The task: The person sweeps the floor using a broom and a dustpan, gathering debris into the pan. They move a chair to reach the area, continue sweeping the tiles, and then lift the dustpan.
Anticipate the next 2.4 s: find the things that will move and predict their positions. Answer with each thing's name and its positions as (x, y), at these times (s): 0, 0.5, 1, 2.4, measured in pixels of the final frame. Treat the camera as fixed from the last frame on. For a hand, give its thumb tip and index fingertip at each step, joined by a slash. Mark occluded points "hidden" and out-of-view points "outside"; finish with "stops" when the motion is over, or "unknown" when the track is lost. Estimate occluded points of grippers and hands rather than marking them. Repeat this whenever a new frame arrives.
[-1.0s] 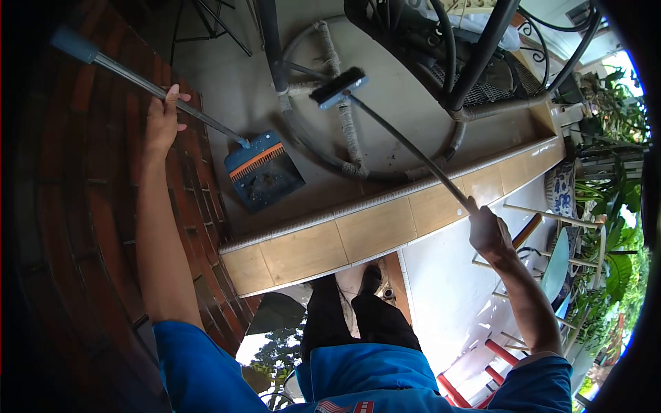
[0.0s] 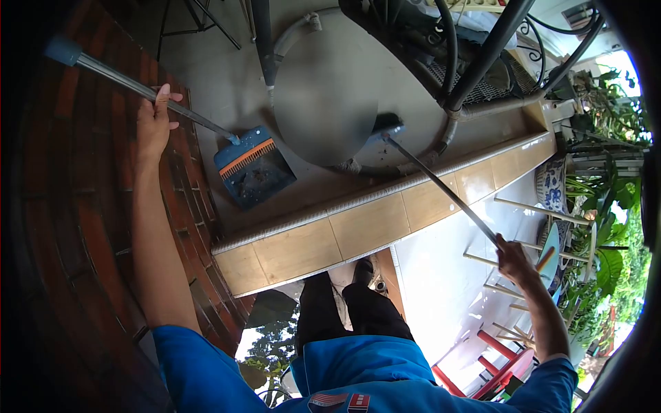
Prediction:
blue long-handled dustpan: (249, 163) (252, 167) (266, 173) (394, 162)
black-bristled broom with metal handle: (434, 179) (445, 177) (471, 173) (514, 185)
left hand: (167, 85)/(169, 88) (168, 98)/(170, 99) (167, 95)/(169, 98) (244, 43)/(229, 53)
right hand: (499, 249)/(497, 235) (520, 279)/(521, 263) (527, 261)/(529, 248) (551, 257)/(554, 246)

